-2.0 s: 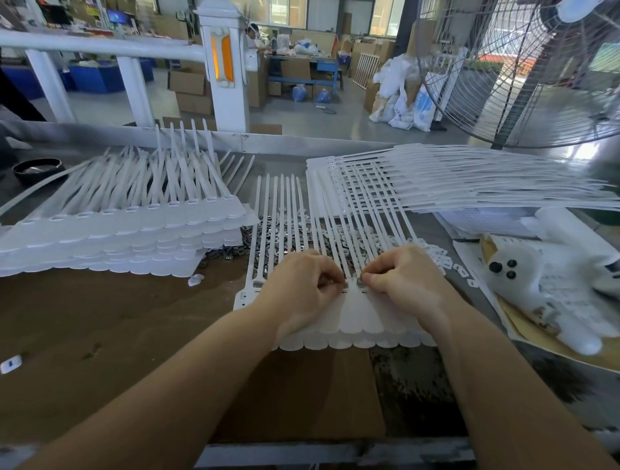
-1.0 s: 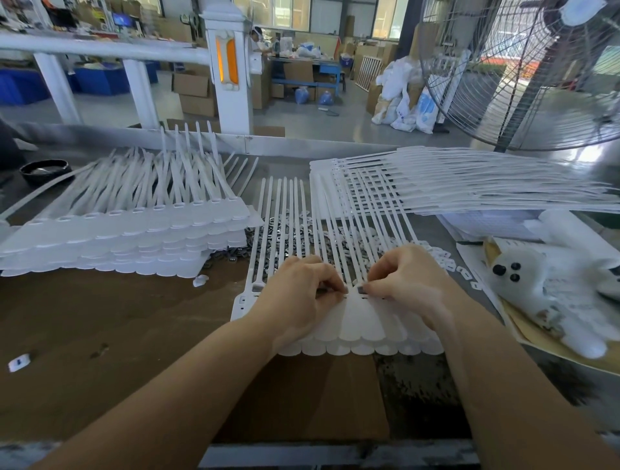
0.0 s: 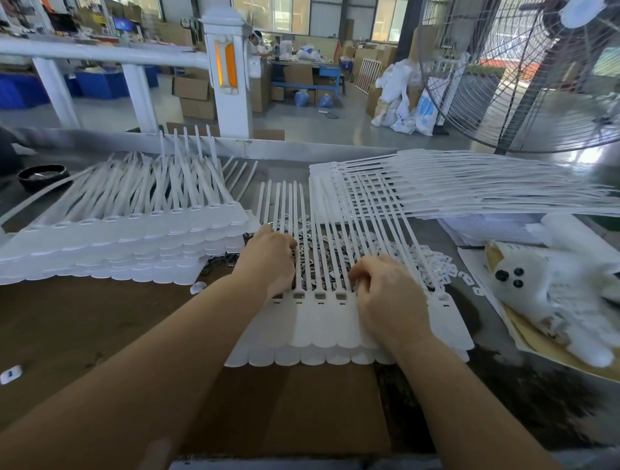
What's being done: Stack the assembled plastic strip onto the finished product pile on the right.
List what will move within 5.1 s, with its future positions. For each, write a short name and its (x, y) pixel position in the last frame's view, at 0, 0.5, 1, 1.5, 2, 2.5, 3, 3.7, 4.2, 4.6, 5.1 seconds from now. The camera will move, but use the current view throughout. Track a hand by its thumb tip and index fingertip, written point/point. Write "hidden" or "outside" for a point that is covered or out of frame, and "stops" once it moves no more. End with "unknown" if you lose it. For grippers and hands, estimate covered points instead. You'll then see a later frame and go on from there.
small metal clips: hidden hidden hidden hidden hidden (348, 265) (354, 276) (357, 288) stops
left hand: (287, 249)/(294, 244) (308, 247)/(302, 235) (310, 268)/(314, 251) (310, 255)/(312, 255) (307, 237)/(307, 247) (349, 265)/(354, 273) (353, 277)/(359, 276) (356, 288)/(362, 288) (359, 295)/(369, 293) (357, 289)/(365, 292) (355, 292)/(366, 291)
right hand: (362, 271)/(350, 272) (361, 271)/(350, 273) (361, 272)/(350, 274) (362, 272)/(350, 275) (363, 272)/(351, 274) (349, 267)/(342, 258) (356, 278)/(352, 275) (360, 287)/(351, 284) (361, 293)/(359, 289) (359, 298)/(353, 288) (362, 294)/(354, 284)

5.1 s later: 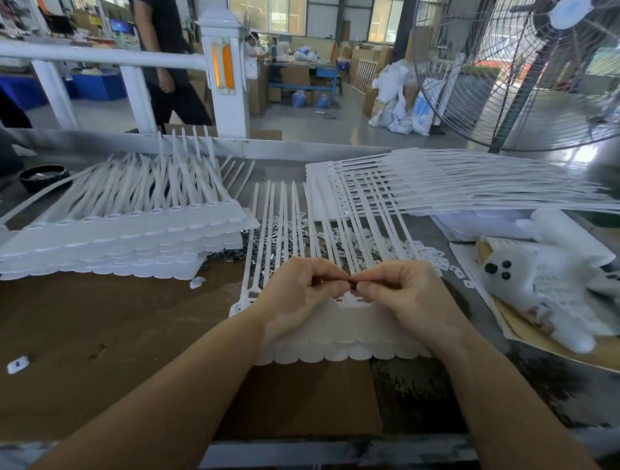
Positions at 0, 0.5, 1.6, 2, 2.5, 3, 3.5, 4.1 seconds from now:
small metal clips: (353, 285) (343, 287) (344, 288) (348, 273) (353, 281) (383, 279) (392, 288) hidden
left hand: (348, 285)/(359, 284) (341, 282)/(347, 287) (343, 279)/(349, 283) (346, 264)/(351, 269) (353, 270)/(359, 277) (353, 281)/(361, 280) (350, 282)/(361, 277) (349, 275)/(356, 270)
right hand: (356, 287)/(348, 277) (364, 276)/(363, 274) (381, 277)/(371, 279) (347, 276)/(339, 264) (352, 281)/(348, 276) (382, 276)/(380, 277) (391, 280)/(386, 287) (376, 274)/(365, 269)

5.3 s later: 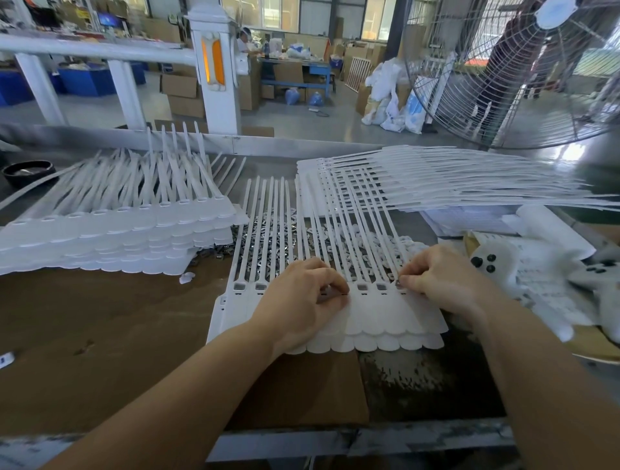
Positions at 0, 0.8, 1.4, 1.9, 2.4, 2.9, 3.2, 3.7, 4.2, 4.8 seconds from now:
small metal clip: hidden hidden hidden hidden (323, 259) (349, 270) (377, 268) (407, 276) (417, 282) (418, 286)
left hand: (349, 292)/(351, 287) (345, 287)/(351, 283) (221, 257)/(236, 245) (213, 255)/(234, 247) (322, 261)/(325, 238) (354, 280)/(359, 261) (367, 289)/(372, 276) (376, 294)/(378, 273) stops
right hand: (398, 274)/(394, 278) (384, 260)/(374, 260) (353, 266)/(344, 268) (352, 266)/(344, 269) (338, 254)/(324, 252) (346, 281)/(343, 265) (378, 269)/(371, 262) (408, 275)/(406, 273) (418, 273)/(414, 274) (414, 280)/(420, 279)

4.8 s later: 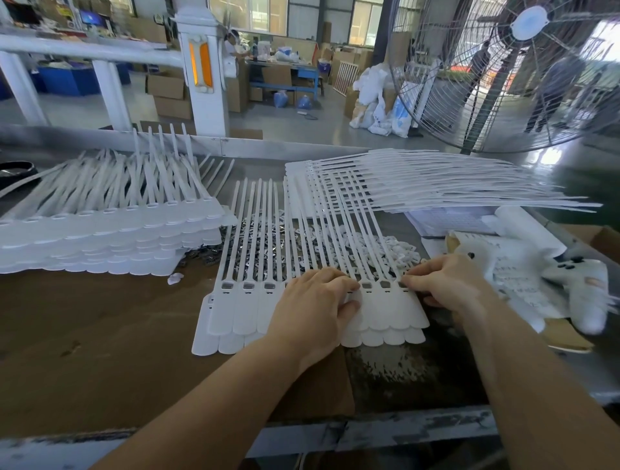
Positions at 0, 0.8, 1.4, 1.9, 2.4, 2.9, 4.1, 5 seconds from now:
left hand: (361, 290)/(363, 271) (267, 259)/(261, 246) (279, 259)/(266, 245) (277, 259)/(267, 245) (277, 259)/(267, 245) (277, 259)/(266, 244) (262, 251)/(266, 250) (248, 258)/(252, 250)
right hand: (398, 278)/(403, 276) (401, 269)/(391, 265) (368, 246)/(358, 239) (364, 241)/(357, 236) (370, 244)/(356, 234) (368, 238)/(364, 236) (348, 238)/(334, 228) (378, 237)/(364, 233)

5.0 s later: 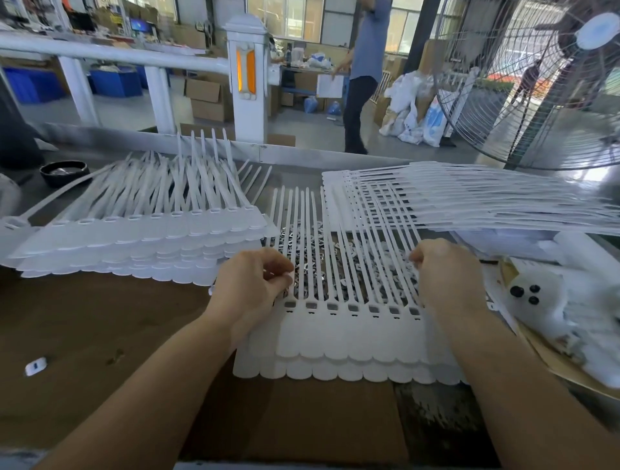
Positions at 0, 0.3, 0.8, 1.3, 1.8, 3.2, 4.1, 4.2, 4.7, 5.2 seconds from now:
small white plastic caps: hidden (330, 305) (319, 307) (315, 304) (319, 300) (332, 293) (328, 298) stops
left hand: (290, 273)/(295, 265) (292, 287)/(300, 281) (271, 290)/(277, 290) (270, 296)/(272, 295) (267, 298)/(268, 296) (330, 324)/(332, 322) (296, 298)/(309, 285) (295, 300)/(309, 285) (293, 302)/(301, 289) (297, 296)/(297, 283)
right hand: (428, 260)/(411, 254) (335, 295)/(319, 295) (323, 309)/(311, 307) (317, 307)/(311, 307) (320, 303)/(314, 300) (332, 291)/(327, 287) (328, 296)/(323, 293) stops

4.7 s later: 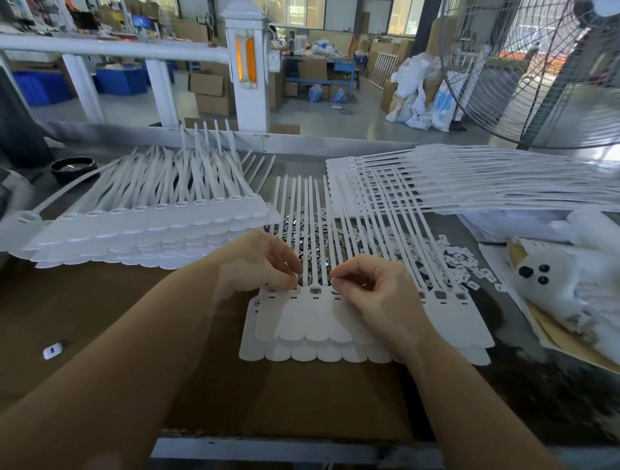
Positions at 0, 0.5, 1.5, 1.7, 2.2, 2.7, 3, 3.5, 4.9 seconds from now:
small white plastic caps: (332, 280) (333, 280) (332, 280) (332, 281) (335, 276) (346, 265) (343, 271) (343, 272) (350, 269)
left hand: (298, 287)/(306, 274) (302, 281)/(302, 268) (298, 288)/(306, 273) (300, 289)/(307, 271) (344, 288)/(338, 272) (322, 267)/(332, 263) (320, 282)/(328, 279) (317, 283)/(324, 276) (323, 287)/(326, 272)
right hand: (332, 280)/(327, 275) (333, 281)/(327, 277) (331, 281)/(327, 277) (333, 282)/(329, 278) (339, 278)/(331, 274) (348, 263)/(346, 262) (343, 272)/(338, 267) (341, 273)/(337, 266) (350, 268)/(346, 253)

